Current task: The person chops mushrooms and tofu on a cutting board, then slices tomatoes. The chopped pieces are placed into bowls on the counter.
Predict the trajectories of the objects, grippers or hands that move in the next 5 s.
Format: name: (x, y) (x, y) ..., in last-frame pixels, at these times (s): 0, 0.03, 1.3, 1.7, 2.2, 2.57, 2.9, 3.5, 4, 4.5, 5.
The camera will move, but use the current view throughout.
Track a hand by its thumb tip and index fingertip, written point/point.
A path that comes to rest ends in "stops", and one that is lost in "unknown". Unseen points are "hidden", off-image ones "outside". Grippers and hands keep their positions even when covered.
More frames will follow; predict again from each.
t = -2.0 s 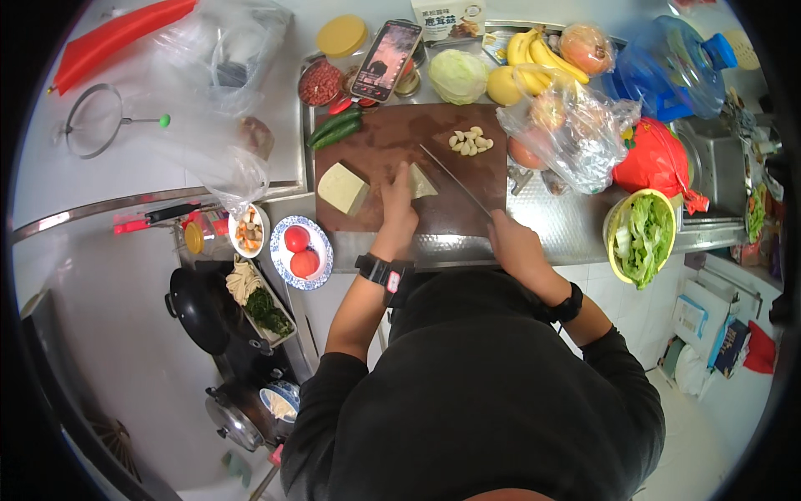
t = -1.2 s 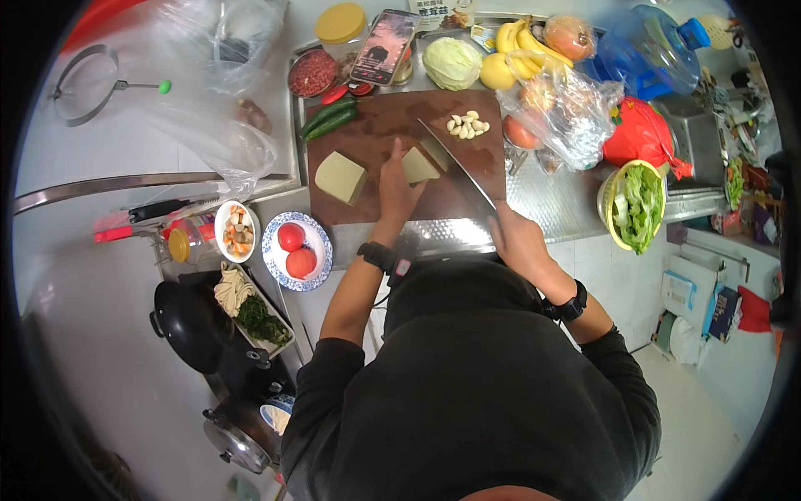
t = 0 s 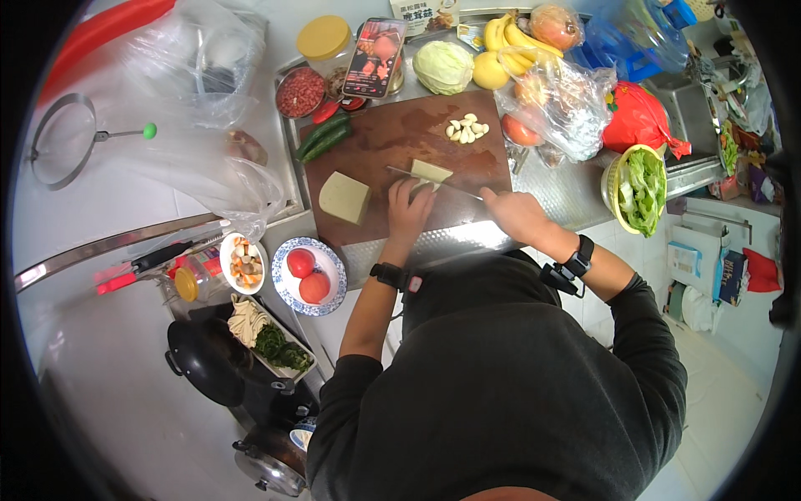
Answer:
steel cleaver: (441, 184) (440, 184) (484, 166) (511, 168) (480, 155) (449, 160) (445, 163) (453, 163) (450, 173) (479, 168) (482, 172)
small tofu pieces: (428, 177) (429, 177) (436, 175) (444, 168) (415, 149) (416, 149) (416, 150) (423, 157) (423, 160) (425, 178) (426, 179)
left hand: (432, 196)/(429, 188) (432, 196)/(428, 188) (433, 173)/(426, 134) (440, 178)/(436, 161) (420, 165)/(398, 143) (419, 159)/(405, 145) (419, 162)/(404, 148) (419, 199)/(421, 171) (419, 172)/(402, 152) (435, 211)/(424, 178) (430, 204)/(425, 168)
right hand: (495, 208)/(491, 199) (495, 207)/(492, 199) (528, 216)/(527, 204) (543, 216)/(545, 209) (520, 208)/(522, 199) (490, 202)/(495, 197) (485, 200)/(489, 196) (493, 202)/(496, 196) (492, 207)/(495, 199) (520, 219)/(524, 213) (523, 221)/(527, 216)

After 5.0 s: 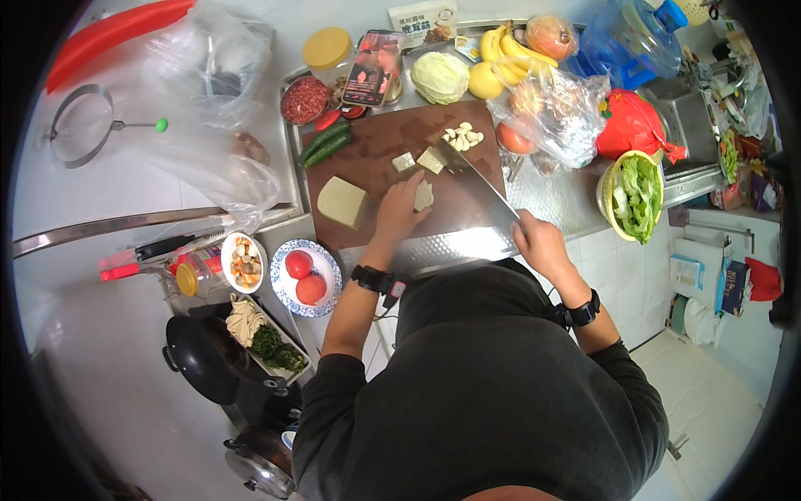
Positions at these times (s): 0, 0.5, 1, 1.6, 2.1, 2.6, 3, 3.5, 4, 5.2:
steel cleaver: (476, 179) (465, 197) (455, 214) (464, 207) (471, 212) (491, 176) (456, 167) (466, 153) (444, 193) (303, 368)
small tofu pieces: (423, 187) (423, 193) (426, 191) (421, 188) (425, 172) (425, 169) (423, 171) (423, 173) (417, 178) (276, 382)
left hand: (426, 211)/(421, 175) (432, 212)/(414, 190) (429, 214)/(420, 205) (416, 217)/(405, 201) (436, 200)/(437, 180) (441, 206)/(412, 175) (440, 184)/(405, 159) (440, 183)/(408, 163) (438, 179)/(412, 168) (282, 362)/(270, 372)
right hand: (516, 227)/(520, 222) (507, 240)/(507, 230) (499, 250)/(498, 238) (507, 240)/(501, 225) (523, 224)/(501, 212) (526, 220)/(521, 202) (496, 199)/(490, 184) (499, 174)/(499, 178) (477, 210)/(479, 215) (314, 370)/(317, 366)

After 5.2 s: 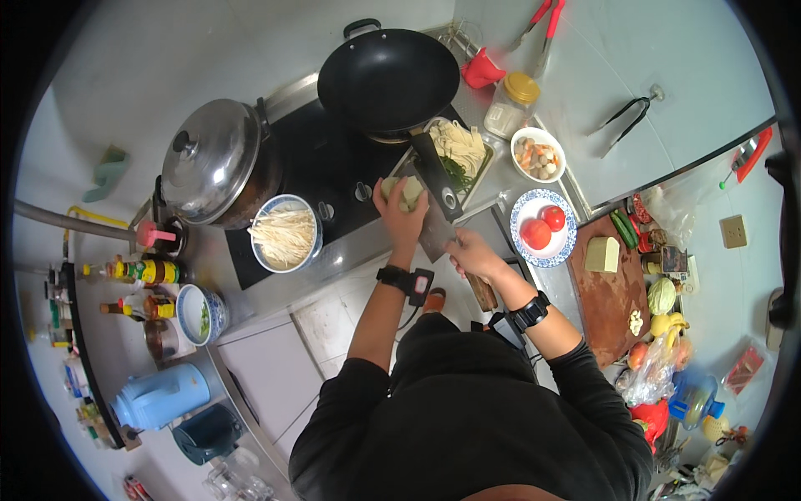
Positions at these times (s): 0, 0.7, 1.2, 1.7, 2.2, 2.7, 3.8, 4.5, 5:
steel cleaver: (429, 228) (454, 210) (573, 282) (607, 351) (610, 320) stops
large tofu block: (602, 254) (602, 254) (602, 254) (602, 254) (602, 254) (584, 246) (606, 234) stops
rectangular metal tray of vegetables: (448, 163) (448, 163) (448, 163) (448, 163) (448, 163) (448, 163) (448, 163) (448, 163) (435, 175)
left hand: (424, 196)/(406, 180) (415, 180)/(409, 170) (397, 179)/(394, 164) (486, 225)/(486, 213) (590, 275)/(606, 250) (595, 253)/(588, 222) (614, 260)/(623, 239) (518, 272)/(521, 255) (387, 277)/(381, 257)
right hand: (443, 245)/(443, 247) (471, 250)/(471, 245) (565, 330)/(562, 323) (584, 391)/(598, 375) (603, 358)/(609, 348) (607, 374)/(613, 367) (609, 369)/(613, 359) (589, 337)/(590, 325) (473, 131)/(476, 132)

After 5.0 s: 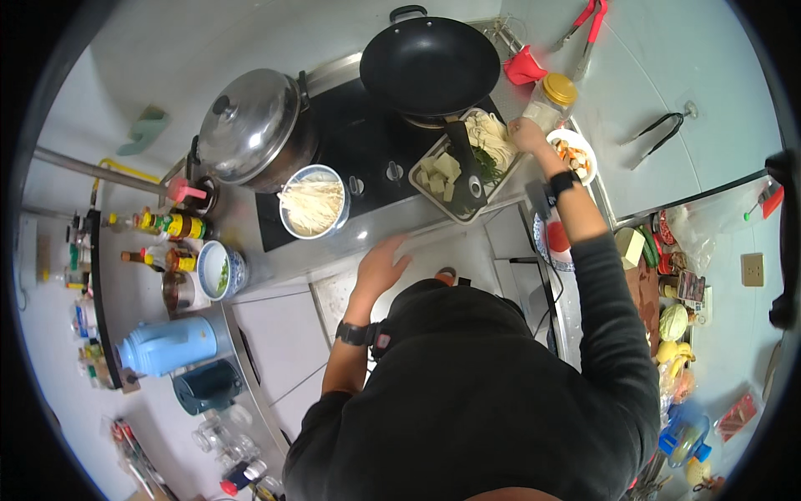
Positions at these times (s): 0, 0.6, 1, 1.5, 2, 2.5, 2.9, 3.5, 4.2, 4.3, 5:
crumpled clear plastic bag: (650, 401) (650, 401) (650, 401) (650, 401) (650, 401) (672, 408) (679, 396) (656, 402) stops
blue and white patterned plate: (552, 238) (552, 238) (552, 238) (552, 238) (552, 238) (552, 238) (552, 238) (552, 238) (552, 238) (552, 238) (561, 219)
red tomato: (557, 237) (557, 237) (557, 237) (557, 237) (557, 237) (557, 237) (557, 237) (557, 237) (557, 237) (557, 237) (546, 215)
left hand: (407, 257)/(404, 236) (399, 252)/(400, 232) (421, 250)/(431, 227) (508, 270)/(530, 277) (587, 352)/(603, 351) (593, 353)/(606, 349) (602, 351)/(616, 348) (591, 308)/(610, 314) (539, 282)/(538, 274) (532, 276)/(529, 268) (522, 230)/(521, 216)
right hand: (509, 126)/(512, 127) (499, 132)/(506, 128) (497, 158)/(498, 141) (571, 346)/(581, 334) (602, 403)/(613, 396) (658, 415)/(659, 417) (654, 396)/(671, 415) (613, 396)/(629, 394) (601, 393)/(619, 383) stops

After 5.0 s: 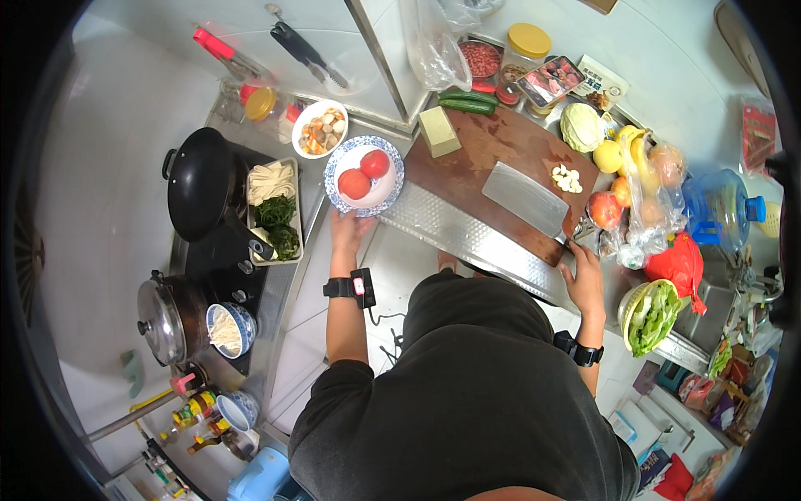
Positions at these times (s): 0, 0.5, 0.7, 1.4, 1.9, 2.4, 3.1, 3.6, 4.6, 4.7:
steel cleaver: (528, 200) (528, 200) (528, 200) (527, 202) (525, 204) (533, 305) (671, 398) (715, 380) (728, 349) (732, 342)
red tomato: (354, 184) (354, 177) (353, 177) (355, 168) (438, 181) (585, 243) (696, 376) (731, 357) (748, 341) (740, 353)
red tomato: (374, 164) (378, 164) (365, 178) stops
left hand: (355, 211)/(349, 200) (342, 200)/(333, 197) (343, 206)/(331, 206) (387, 176)/(381, 150) (456, 205)/(442, 159) (595, 271)/(600, 219) (693, 389)/(708, 368) (730, 369)/(740, 343) stops
right hand: (563, 268)/(574, 243) (560, 267)/(570, 242) (561, 269)/(571, 245) (566, 250)/(565, 230) (549, 249)/(555, 229) (588, 323)/(600, 306) (669, 413)/(683, 415) (716, 388)/(726, 391) (722, 366)/(730, 362) (719, 365)/(725, 362)

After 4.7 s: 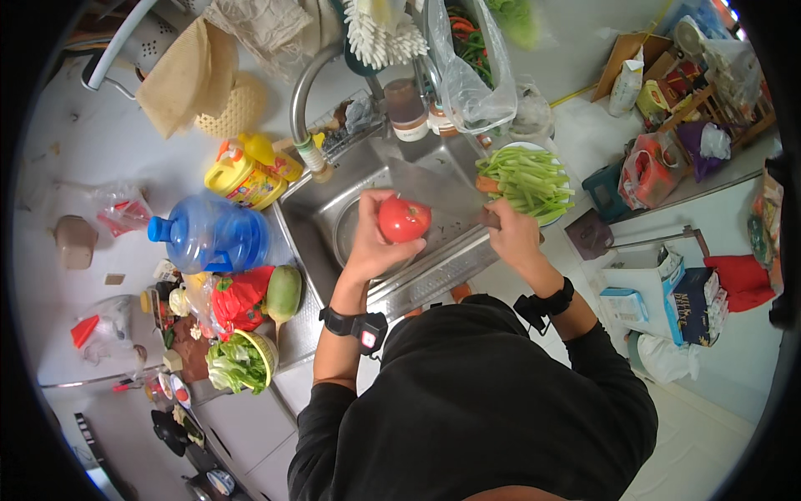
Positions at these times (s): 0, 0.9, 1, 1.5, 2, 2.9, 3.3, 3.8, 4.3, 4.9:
steel cleaver: (441, 190) (392, 165) (384, 177) (383, 179) (389, 171) (212, 380) (202, 367) (193, 377) (184, 385) (182, 395)
red tomato: (403, 218) (395, 239) (393, 243) (340, 270) (264, 398) (207, 390) (187, 351) (181, 356) stops
left hand: (423, 241)/(393, 195) (420, 258)/(390, 218) (416, 260)/(389, 222) (360, 272)/(332, 256) (272, 400)/(256, 378) (216, 388)/(204, 382) (200, 353)/(185, 343) (194, 395)/(180, 386) (183, 391)/(181, 384) (182, 393)/(182, 390)
right hand: (488, 225)/(490, 207) (421, 231)/(424, 204) (419, 232)/(418, 206) (440, 196)/(438, 176) (438, 189)/(439, 166) (221, 385)/(219, 379) (219, 378)/(215, 371) (205, 388)/(204, 382) (193, 394)/(190, 387) (187, 394)/(186, 392)

